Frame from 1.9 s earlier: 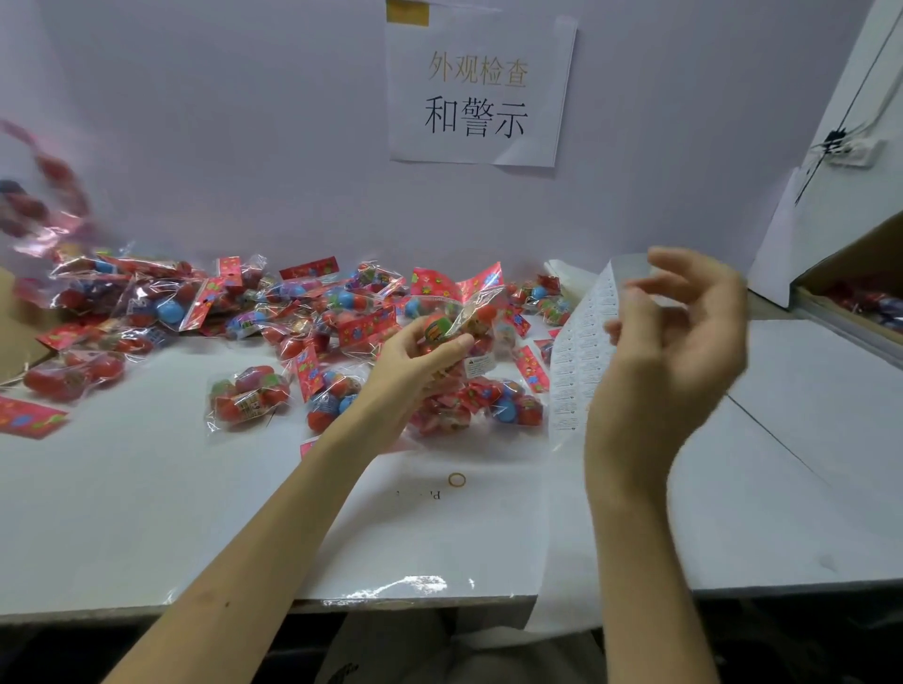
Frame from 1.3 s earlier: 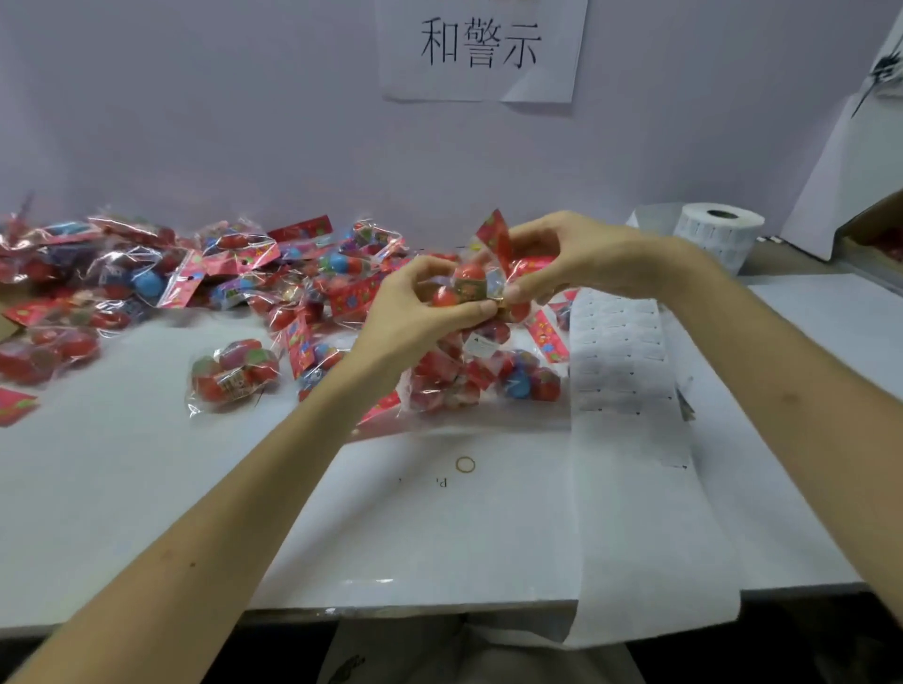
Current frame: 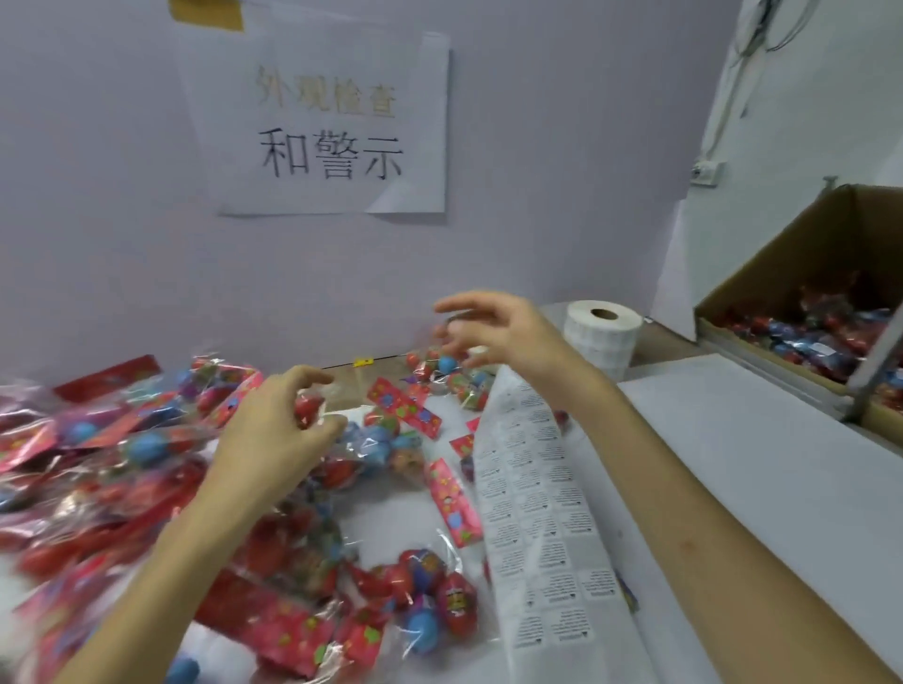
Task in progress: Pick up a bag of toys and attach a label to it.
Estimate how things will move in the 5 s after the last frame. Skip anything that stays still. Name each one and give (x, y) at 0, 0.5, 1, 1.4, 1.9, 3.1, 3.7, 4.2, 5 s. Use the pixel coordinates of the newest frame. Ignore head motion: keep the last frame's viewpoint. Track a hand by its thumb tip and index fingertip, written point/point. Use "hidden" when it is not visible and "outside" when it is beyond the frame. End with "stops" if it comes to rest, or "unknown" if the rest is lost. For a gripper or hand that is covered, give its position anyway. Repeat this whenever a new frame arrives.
clear bag of toy eggs with red header: (381, 443) (370, 437) (373, 361) (296, 499) (312, 581) (273, 591) (301, 527) (248, 548) (230, 660)
white backing strip of labels: (539, 522) (539, 522) (539, 522) (539, 522) (539, 522) (539, 522) (539, 522) (539, 522) (512, 524)
left hand: (348, 414)/(338, 380) (366, 470)/(355, 414) (390, 418)/(385, 423) (260, 477)/(271, 470) (290, 526)/(274, 517) (312, 561)/(310, 549) (273, 533)/(259, 471) (265, 515)/(232, 478) (526, 594)/(479, 525)
right hand: (459, 326)/(446, 309) (392, 448)/(373, 398) (385, 343)/(377, 322) (326, 499)/(327, 449) (334, 514)/(325, 513) (328, 541)/(321, 520) (352, 497)/(355, 471) (430, 453)/(421, 433) (488, 456)/(472, 457)

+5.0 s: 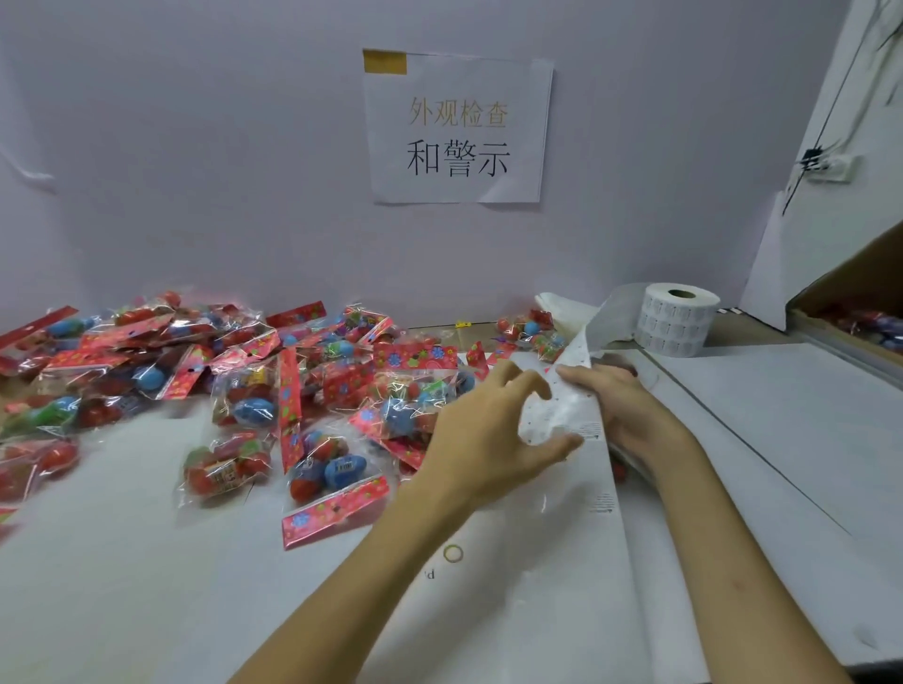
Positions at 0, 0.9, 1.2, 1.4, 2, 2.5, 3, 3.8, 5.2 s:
white backing strip of labels: (571, 423) (544, 444) (547, 445) (545, 447) (548, 448) (544, 453) (546, 455) (552, 450) (557, 455)
left hand: (573, 434)/(545, 396) (538, 422)/(520, 417) (555, 428)/(521, 416) (541, 423)/(521, 415) (530, 412)/(534, 404) (529, 416)/(529, 413) (537, 413)/(521, 419) (537, 417)/(534, 409) (550, 422)/(541, 414)
right hand: (556, 368)/(544, 373) (541, 415)/(523, 413) (543, 393)/(523, 415) (539, 395)/(523, 422) (545, 397)/(526, 416) (541, 423)/(523, 422) (546, 437)/(522, 432) (559, 407)/(536, 406) (562, 422)/(532, 419)

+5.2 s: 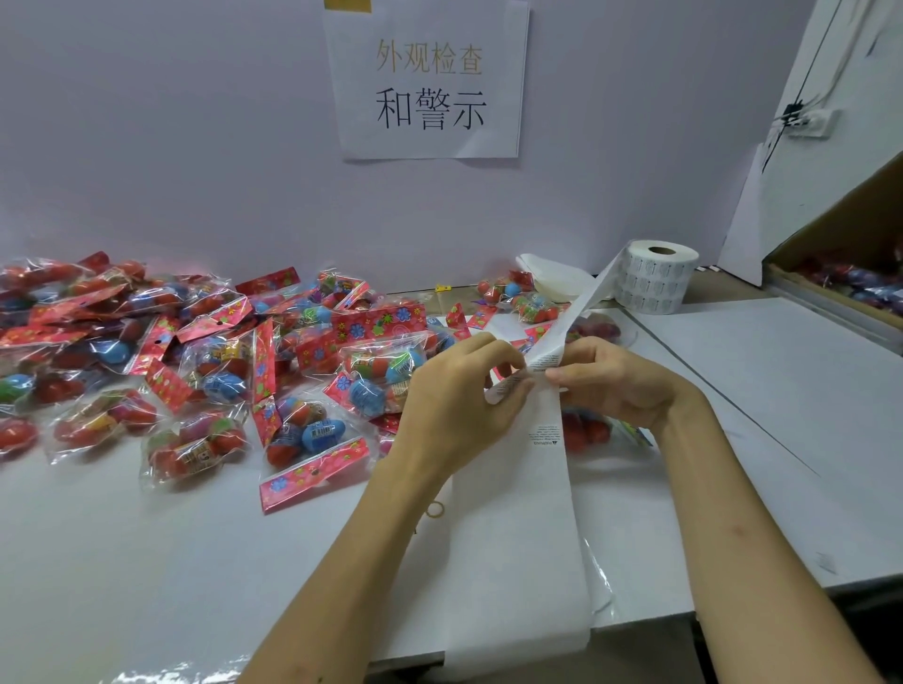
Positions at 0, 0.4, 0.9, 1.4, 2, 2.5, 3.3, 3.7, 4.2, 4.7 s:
clear bag of toy eggs with red header: (381, 364) (381, 364) (381, 364) (381, 364) (381, 364) (381, 364) (381, 364) (381, 364) (376, 371) (407, 343)
white backing strip of labels: (536, 409) (535, 404) (537, 403) (538, 406) (533, 410) (533, 408) (565, 379) stops
small white printed label: hidden hidden hidden hidden (509, 379) (495, 343) (476, 304) (485, 318) (448, 305) (486, 281)
left hand: (529, 376)/(519, 369) (516, 367)/(516, 366) (512, 359)/(516, 360) (518, 355)/(518, 356) (517, 356)/(522, 362) (483, 333)/(489, 336) (468, 340)/(454, 289) (460, 348)/(463, 287) (321, 362)/(300, 328) (349, 347)/(338, 328)
right hand: (541, 376)/(511, 375) (540, 369)/(511, 372) (542, 369)/(513, 373) (543, 368)/(513, 367) (541, 373)/(510, 373) (550, 375)/(519, 371) (513, 273)/(507, 270) (494, 318)/(494, 317) (426, 371)/(447, 309) (440, 356)/(482, 285)

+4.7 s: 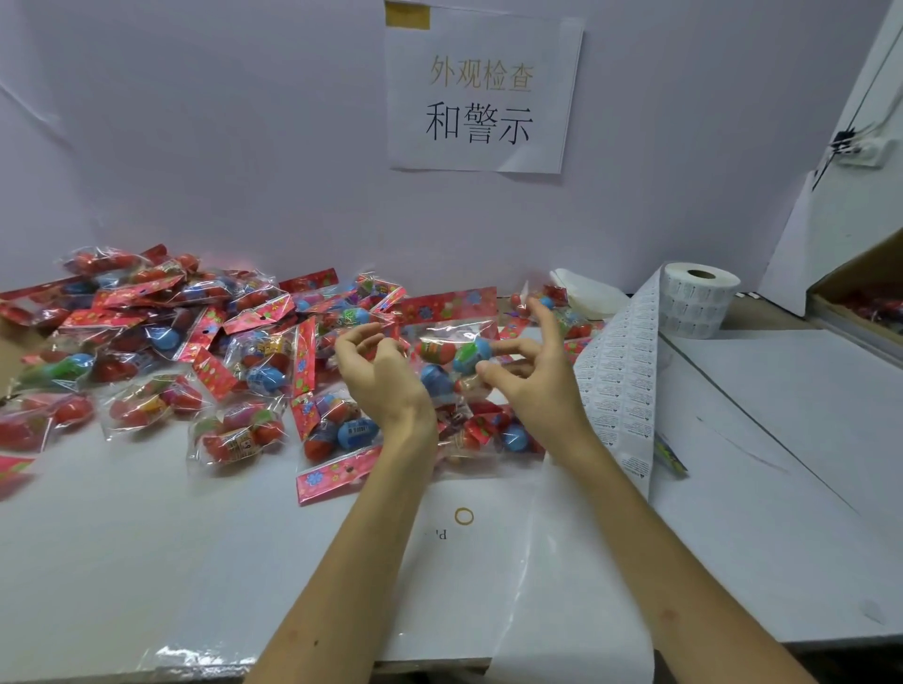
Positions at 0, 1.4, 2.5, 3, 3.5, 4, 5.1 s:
clear bag of toy eggs with red header: (451, 350) (428, 321) (446, 317) (469, 313) (477, 319) (466, 321) (479, 320)
small white printed label: (526, 295) (475, 322) (490, 326) (499, 341) stops
left hand: (389, 350)/(380, 330) (453, 327)/(440, 328) (471, 331)/(460, 322) (493, 326)/(481, 317) (498, 346)/(479, 325) (488, 326)/(438, 311) (513, 340)/(455, 307)
right hand: (476, 364)/(522, 298) (514, 331)/(478, 328) (495, 348)/(499, 309) (505, 329)/(503, 324) (506, 339)/(499, 345) (504, 336)/(490, 343) (510, 333)/(505, 350)

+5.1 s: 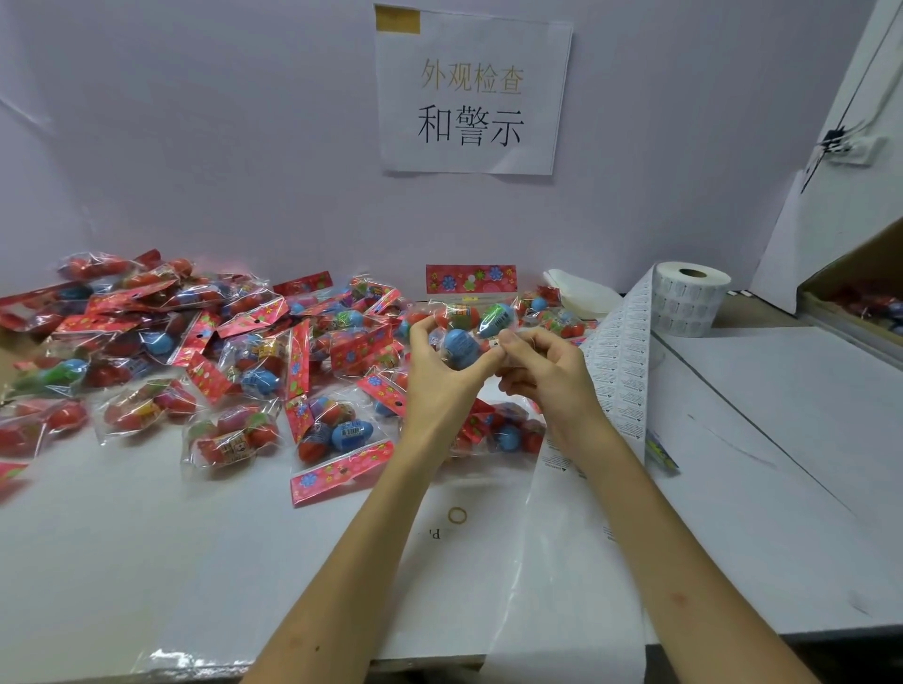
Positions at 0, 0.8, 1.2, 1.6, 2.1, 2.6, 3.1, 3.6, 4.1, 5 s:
clear bag of toy eggs with red header: (471, 322) (457, 323) (468, 313) (468, 318) (509, 289) (467, 306) (484, 308) (501, 326) (522, 325) (636, 258)
small white printed label: (495, 347) (484, 343) (499, 346) (493, 351) (513, 326) hidden hidden hidden (496, 326) hidden
left hand: (505, 340)/(446, 309) (466, 330)/(428, 316) (488, 336)/(441, 312) (486, 341)/(444, 314) (478, 331)/(454, 303) (464, 338)/(453, 311) (470, 335)/(466, 314) (486, 350)/(490, 314) (489, 317)/(459, 300) (425, 337)/(428, 323)
right hand: (501, 334)/(497, 351) (492, 344)/(484, 344) (500, 358)/(490, 330) (499, 339)/(489, 340) (520, 325)/(527, 312) (524, 334)/(521, 311) (529, 323)/(524, 311) (551, 307)/(526, 308) (540, 335)/(540, 317) (664, 267)/(651, 260)

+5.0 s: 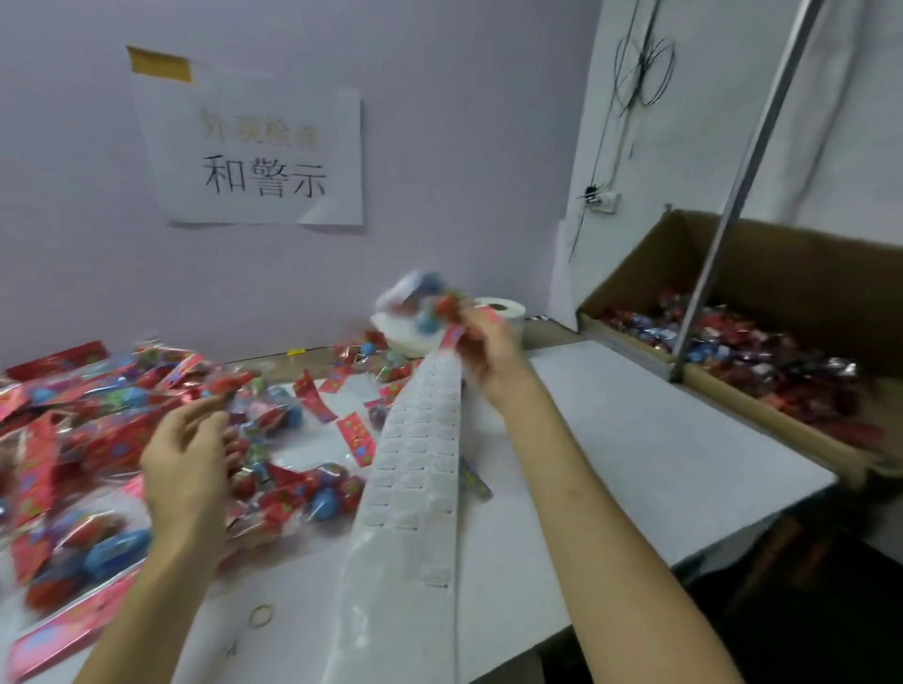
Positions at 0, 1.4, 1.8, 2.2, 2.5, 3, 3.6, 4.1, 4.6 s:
clear bag of toy eggs with red header: hidden (334, 346) (290, 404) (296, 412) (295, 416) (295, 431) (298, 423) (301, 416) (246, 416)
left hand: (215, 412)/(221, 394) (261, 398)/(259, 390) (294, 401)/(278, 384) (304, 414)/(265, 390) (292, 400)/(283, 396) (284, 415)/(292, 420) (283, 407)/(288, 403) (277, 396)/(282, 396) (229, 390)/(225, 383)
right hand: (451, 312)/(440, 307) (335, 340)/(348, 333) (300, 379)/(309, 391) (314, 392)/(312, 408) (313, 402)/(308, 406) (315, 422)/(308, 417) (315, 413)/(316, 411) (321, 399)/(315, 405) (429, 390)/(454, 356)

